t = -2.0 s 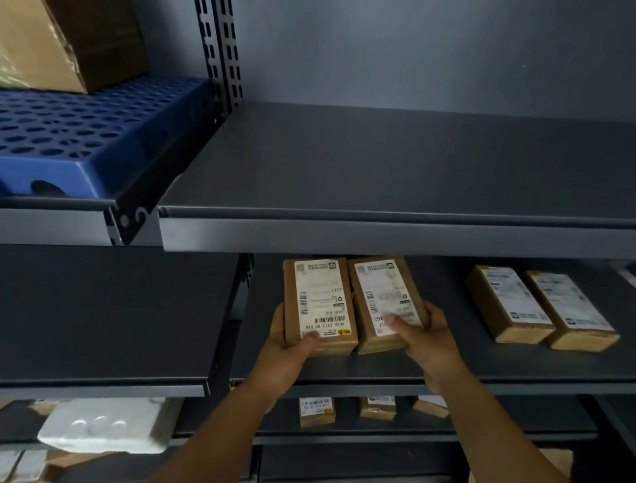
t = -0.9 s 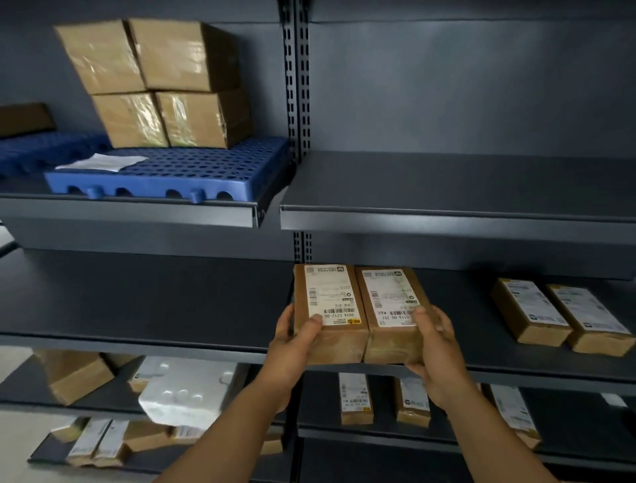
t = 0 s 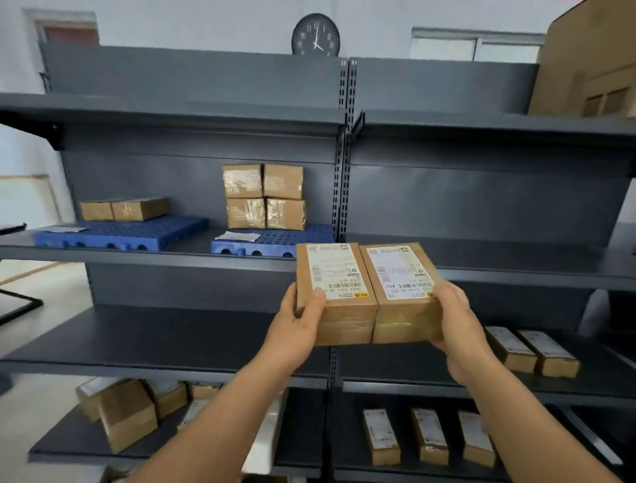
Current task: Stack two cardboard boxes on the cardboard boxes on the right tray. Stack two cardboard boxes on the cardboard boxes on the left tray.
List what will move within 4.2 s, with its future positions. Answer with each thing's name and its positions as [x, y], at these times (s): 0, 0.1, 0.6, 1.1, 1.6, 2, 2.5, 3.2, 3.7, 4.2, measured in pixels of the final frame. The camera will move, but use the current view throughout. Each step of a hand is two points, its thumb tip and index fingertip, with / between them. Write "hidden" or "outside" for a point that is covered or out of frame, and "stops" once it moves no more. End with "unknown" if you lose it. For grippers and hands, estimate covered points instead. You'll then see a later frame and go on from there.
large taped cardboard box with label: [336, 292] [328, 273] [308, 193] [322, 175] [338, 183] [338, 190] [328, 188] stops
large taped cardboard box with label: [402, 292] [394, 274] [366, 216] [336, 223] [326, 221] stops
left hand: [320, 285]/[311, 276] [311, 261]/[302, 256] [290, 168]/[292, 187] [313, 150]/[311, 169] [326, 157]/[315, 171] [340, 179]/[324, 186] [309, 199]/[305, 170] [361, 239]/[353, 213] [461, 316]/[455, 286] [522, 371]/[501, 339]
right hand: [436, 283]/[433, 277] [429, 264]/[427, 261] [384, 200]/[379, 203] [353, 195]/[352, 205] [367, 172]/[340, 182] [357, 177]/[342, 183] [337, 187]/[340, 183] [366, 213]/[383, 211] [478, 301]/[501, 290] [556, 370]/[571, 348]

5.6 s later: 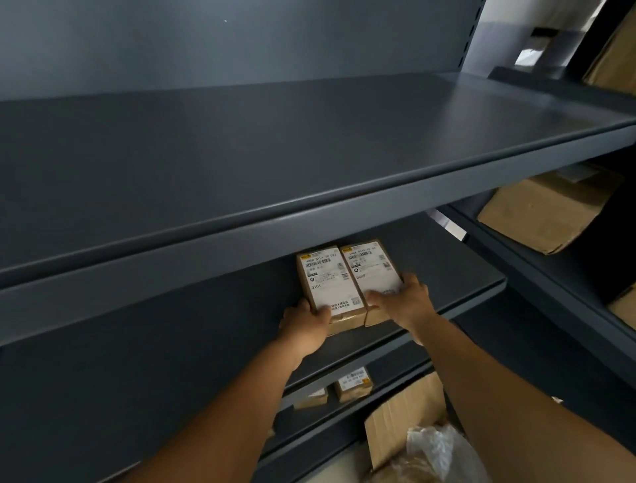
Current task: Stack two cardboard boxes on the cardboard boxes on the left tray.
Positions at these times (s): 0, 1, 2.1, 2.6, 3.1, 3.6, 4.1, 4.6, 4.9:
small cardboard box with label: [330, 287] [209, 452] hidden hidden hidden hidden hidden hidden hidden
small cardboard box with label: [374, 279] [314, 374] hidden hidden hidden hidden hidden hidden hidden
left hand: [328, 303]/[319, 304] outside/[159, 468] unknown
right hand: [365, 296]/[393, 272] [334, 397]/[338, 335] unknown

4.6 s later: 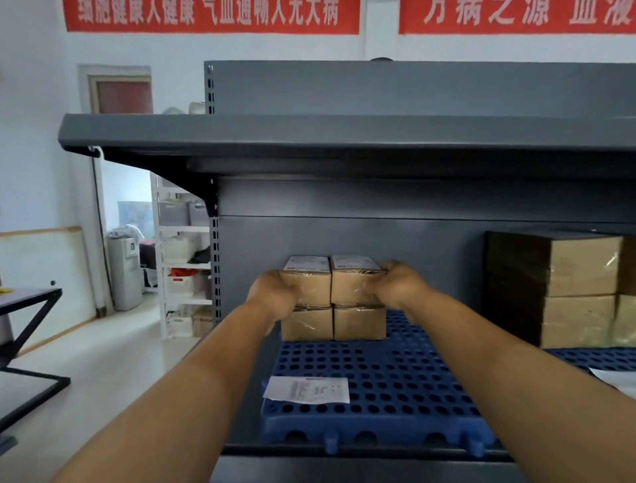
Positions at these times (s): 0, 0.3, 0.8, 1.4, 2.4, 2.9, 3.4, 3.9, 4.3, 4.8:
left hand: [300, 289]/[295, 285] [309, 299]/[278, 270] [562, 435]/[486, 341] outside outside outside outside outside outside outside
right hand: [360, 287]/[372, 272] [369, 291]/[393, 279] [555, 407]/[574, 343] outside outside outside outside outside outside outside

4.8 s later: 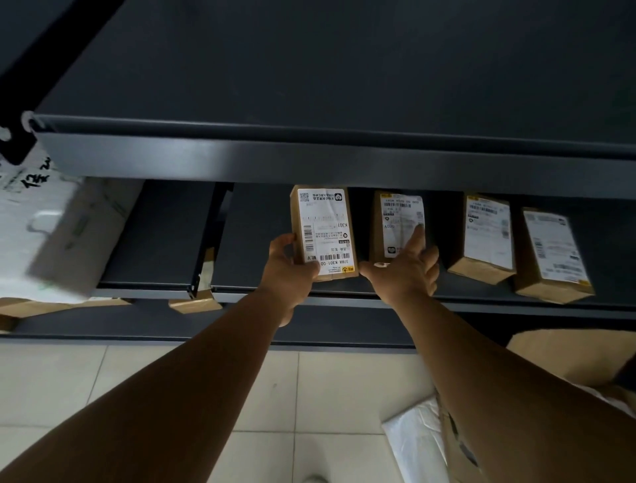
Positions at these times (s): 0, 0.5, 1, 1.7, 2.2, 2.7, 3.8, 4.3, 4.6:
small cardboard box with label: [324, 232] [314, 233] [239, 251] outside hidden hidden hidden hidden hidden
small cardboard box with label: [399, 228] [381, 228] [310, 234] hidden hidden hidden hidden hidden hidden
left hand: [318, 269]/[300, 238] [306, 273]/[290, 242] [228, 302]/[221, 260] unknown
right hand: [359, 263]/[423, 224] [361, 263]/[423, 231] [296, 292]/[349, 231] unknown

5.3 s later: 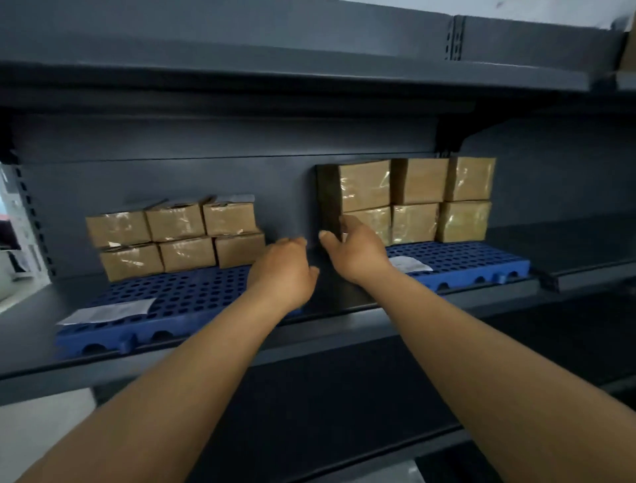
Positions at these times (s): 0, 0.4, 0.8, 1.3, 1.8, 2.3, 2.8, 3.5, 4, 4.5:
small cardboard box with label: [589, 417] [589, 417] [589, 417] [589, 417] [589, 417] [589, 417] [594, 420] [601, 427] [601, 482] outside
small cardboard box with label: [617, 415] [617, 415] [617, 415] [617, 415] [617, 415] [617, 415] [620, 416] [617, 425] [612, 462] outside
left hand: [315, 262]/[305, 246] [539, 319]/[507, 268] outside outside outside/[625, 418] [620, 425]/[582, 409] [596, 418]/[575, 419] [608, 433]/[587, 433] outside outside
right hand: [323, 227]/[342, 213] [558, 299]/[565, 264] outside outside outside outside [618, 425]/[624, 407] [627, 424]/[622, 425] [631, 457]/[613, 450] outside/[592, 464]

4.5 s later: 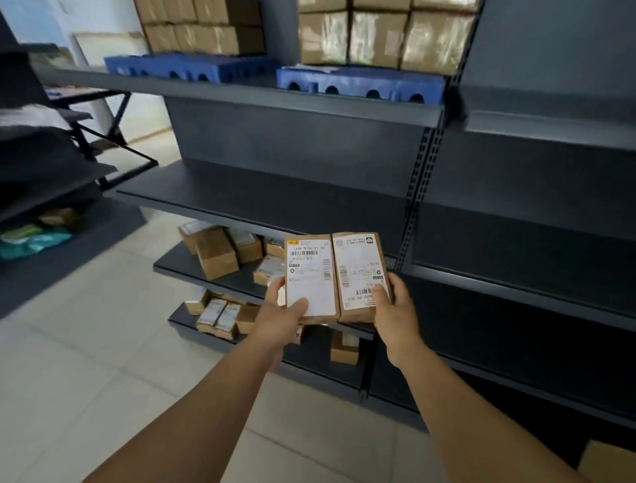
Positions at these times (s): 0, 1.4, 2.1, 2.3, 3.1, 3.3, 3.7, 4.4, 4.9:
small cardboard box with label: [151, 10] [151, 10] [151, 10] [151, 10] [151, 10] [151, 10] [151, 10] outside outside
small cardboard box with label: [310, 278] outside outside outside outside outside outside outside outside
small cardboard box with label: [361, 275] outside outside outside outside outside outside stops
left hand: [305, 302]/[289, 274] outside outside outside outside outside outside outside outside
right hand: [378, 285]/[381, 269] outside outside outside outside outside outside outside/[254, 7] outside/[240, 7]

